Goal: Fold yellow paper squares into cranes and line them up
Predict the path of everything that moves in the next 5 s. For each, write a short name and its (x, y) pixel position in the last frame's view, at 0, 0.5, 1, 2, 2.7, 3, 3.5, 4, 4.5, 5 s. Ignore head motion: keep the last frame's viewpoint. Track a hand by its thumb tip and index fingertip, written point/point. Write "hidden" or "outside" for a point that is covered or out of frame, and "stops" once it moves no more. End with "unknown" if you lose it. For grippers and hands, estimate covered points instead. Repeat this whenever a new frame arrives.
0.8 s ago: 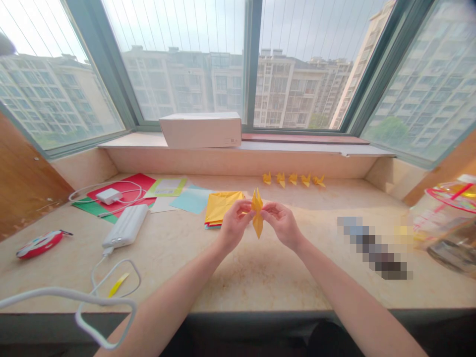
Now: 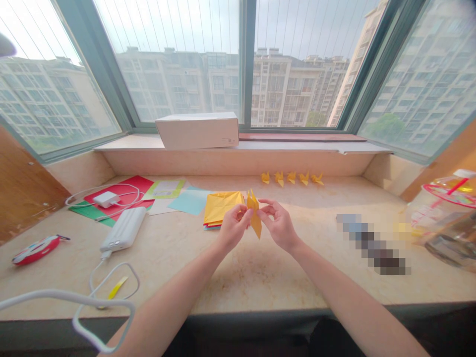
left hand: (255, 210)/(251, 217) (257, 210)/(250, 221) (255, 211)/(256, 210) (254, 212)/(255, 212) (254, 212)/(253, 210) (260, 218)/(259, 216) (254, 213)/(256, 217) (254, 210)/(256, 211) (252, 208)/(250, 208) (253, 211)/(255, 205)
right hand: (258, 212)/(258, 202) (256, 212)/(255, 203) (259, 210)/(258, 207) (263, 212)/(258, 214) (259, 212)/(257, 204) (259, 210)/(258, 206) (259, 210)/(259, 206) (259, 215)/(255, 212) (258, 214)/(257, 209) (257, 214)/(258, 205)

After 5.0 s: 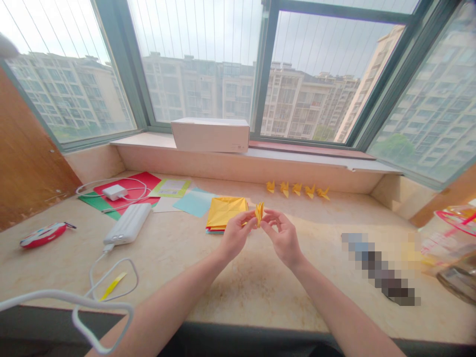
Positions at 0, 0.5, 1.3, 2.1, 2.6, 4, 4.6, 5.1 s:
right hand: (262, 222)/(264, 213) (264, 221)/(262, 216) (265, 223)/(265, 217) (264, 225)/(262, 224) (264, 222)/(262, 221) (262, 224)/(260, 224) (259, 224)/(263, 222) (262, 221)/(266, 212)

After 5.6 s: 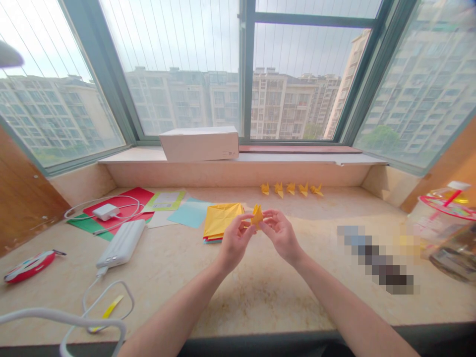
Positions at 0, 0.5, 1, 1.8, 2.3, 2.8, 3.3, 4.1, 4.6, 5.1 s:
right hand: (260, 224)/(263, 215) (262, 226)/(260, 220) (262, 228)/(261, 227) (260, 225)/(261, 215) (259, 225)/(256, 218) (262, 227)/(255, 222) (262, 228)/(256, 219) (264, 224)/(258, 219) stops

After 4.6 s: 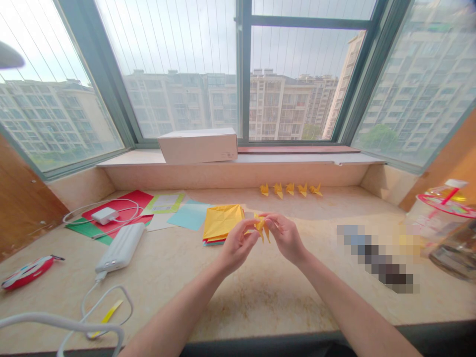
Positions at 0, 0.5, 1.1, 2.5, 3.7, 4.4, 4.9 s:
left hand: (258, 234)/(260, 225) (254, 226)/(254, 228) (257, 227)/(253, 219) (256, 226)/(252, 221) (255, 227)/(258, 225) (254, 225)/(252, 229) (253, 223)/(251, 220)
right hand: (267, 221)/(261, 222) (261, 229)/(258, 223) (258, 227)/(259, 216) (263, 222)/(257, 216) (259, 232)/(258, 231) (260, 224)/(261, 218) (259, 226)/(259, 221)

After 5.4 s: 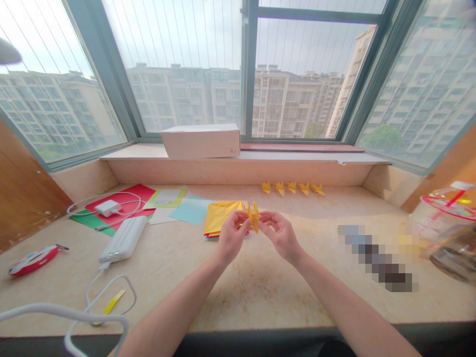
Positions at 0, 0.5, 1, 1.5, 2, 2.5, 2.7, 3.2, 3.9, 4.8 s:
left hand: (254, 219)/(249, 218) (256, 220)/(250, 215) (256, 221)/(255, 218) (253, 218)/(252, 213) (255, 221)/(256, 215) (256, 223)/(250, 217) (254, 221)/(249, 216) (260, 226)/(259, 216) (256, 220)/(259, 219) (255, 220)/(256, 211)
right hand: (259, 224)/(259, 217) (260, 224)/(259, 216) (261, 221)/(262, 211) (262, 220)/(259, 213) (261, 221)/(258, 216) (260, 223)/(259, 218) (259, 224)/(258, 219) (261, 221)/(259, 216) (260, 223)/(260, 213) (265, 217)/(268, 206)

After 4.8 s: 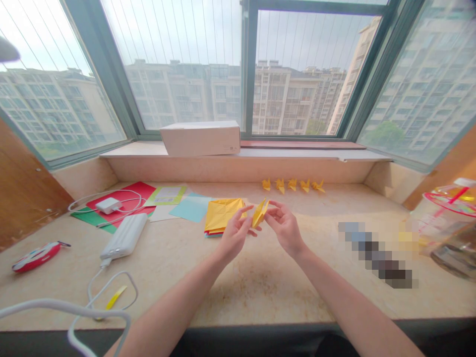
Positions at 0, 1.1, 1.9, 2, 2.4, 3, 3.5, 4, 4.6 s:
yellow origami crane: (260, 213) (259, 216) (258, 221) (256, 220) (256, 221) (251, 223) stops
left hand: (255, 218)/(256, 208) (260, 223)/(257, 211) (262, 225)/(258, 225) (261, 224)/(257, 224) (263, 225)/(260, 222) (260, 222)/(259, 218) (258, 221)/(259, 216) (259, 222)/(260, 217) (255, 223)/(259, 214)
right hand: (265, 215)/(268, 203) (261, 219)/(260, 215) (266, 223)/(267, 223) (266, 224)/(266, 224) (264, 223)/(263, 224) (261, 226)/(255, 223) (260, 224)/(255, 224) (260, 222)/(255, 222) (261, 218)/(257, 220)

